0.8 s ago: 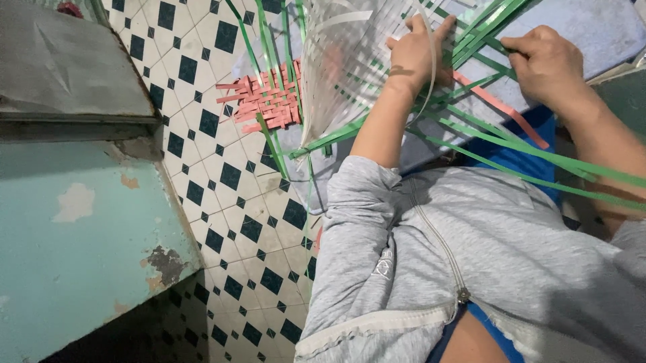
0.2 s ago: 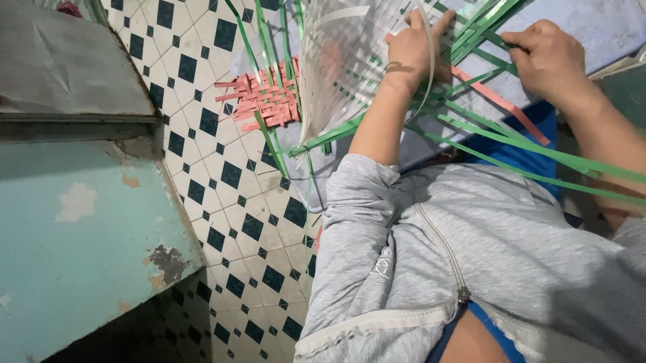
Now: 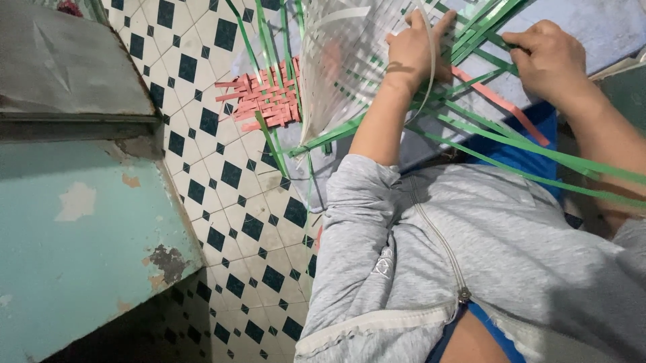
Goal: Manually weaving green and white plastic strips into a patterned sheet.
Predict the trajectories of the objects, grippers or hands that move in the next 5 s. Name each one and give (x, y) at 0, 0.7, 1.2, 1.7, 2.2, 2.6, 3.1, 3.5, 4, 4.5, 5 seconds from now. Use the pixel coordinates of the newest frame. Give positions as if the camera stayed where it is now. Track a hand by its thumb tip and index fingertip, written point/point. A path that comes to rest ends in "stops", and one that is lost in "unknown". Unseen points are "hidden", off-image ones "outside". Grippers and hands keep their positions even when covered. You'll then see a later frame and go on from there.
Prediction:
green and white woven plastic sheet: (389, 58) (386, 60) (383, 57) (380, 59) stops
left hand: (449, 74)/(450, 10) (430, 51)/(448, 19) (426, 46)/(434, 24) (439, 62)/(432, 46) (440, 60)/(435, 52) (435, 61)/(432, 49) (428, 59)/(430, 47) (431, 60)/(424, 39) (425, 57)/(426, 56) (429, 53)/(430, 40) (424, 67)/(427, 38)
right hand: (513, 50)/(506, 34) (512, 52)/(506, 34) (507, 69)/(498, 53) (499, 76)/(505, 63) (497, 72)/(496, 60) (489, 62)/(488, 68) (489, 60)/(490, 68) (481, 58)/(473, 51) (478, 59)/(474, 47) (505, 104)/(499, 105) (516, 132)/(510, 129)

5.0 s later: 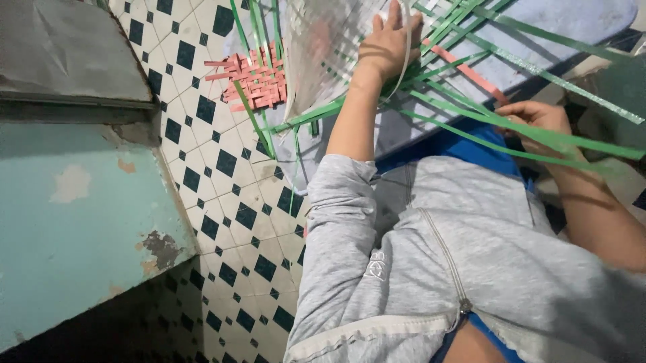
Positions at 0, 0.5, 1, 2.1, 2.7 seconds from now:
left hand: (415, 47)/(419, 18) (411, 42)/(417, 18) (404, 82)/(415, 21) (399, 81)/(415, 16) (407, 77)/(419, 23)
right hand: (504, 113)/(498, 110) (447, 127)/(437, 105) (417, 123)/(432, 72) (425, 116)/(426, 83) (418, 91)/(433, 62)

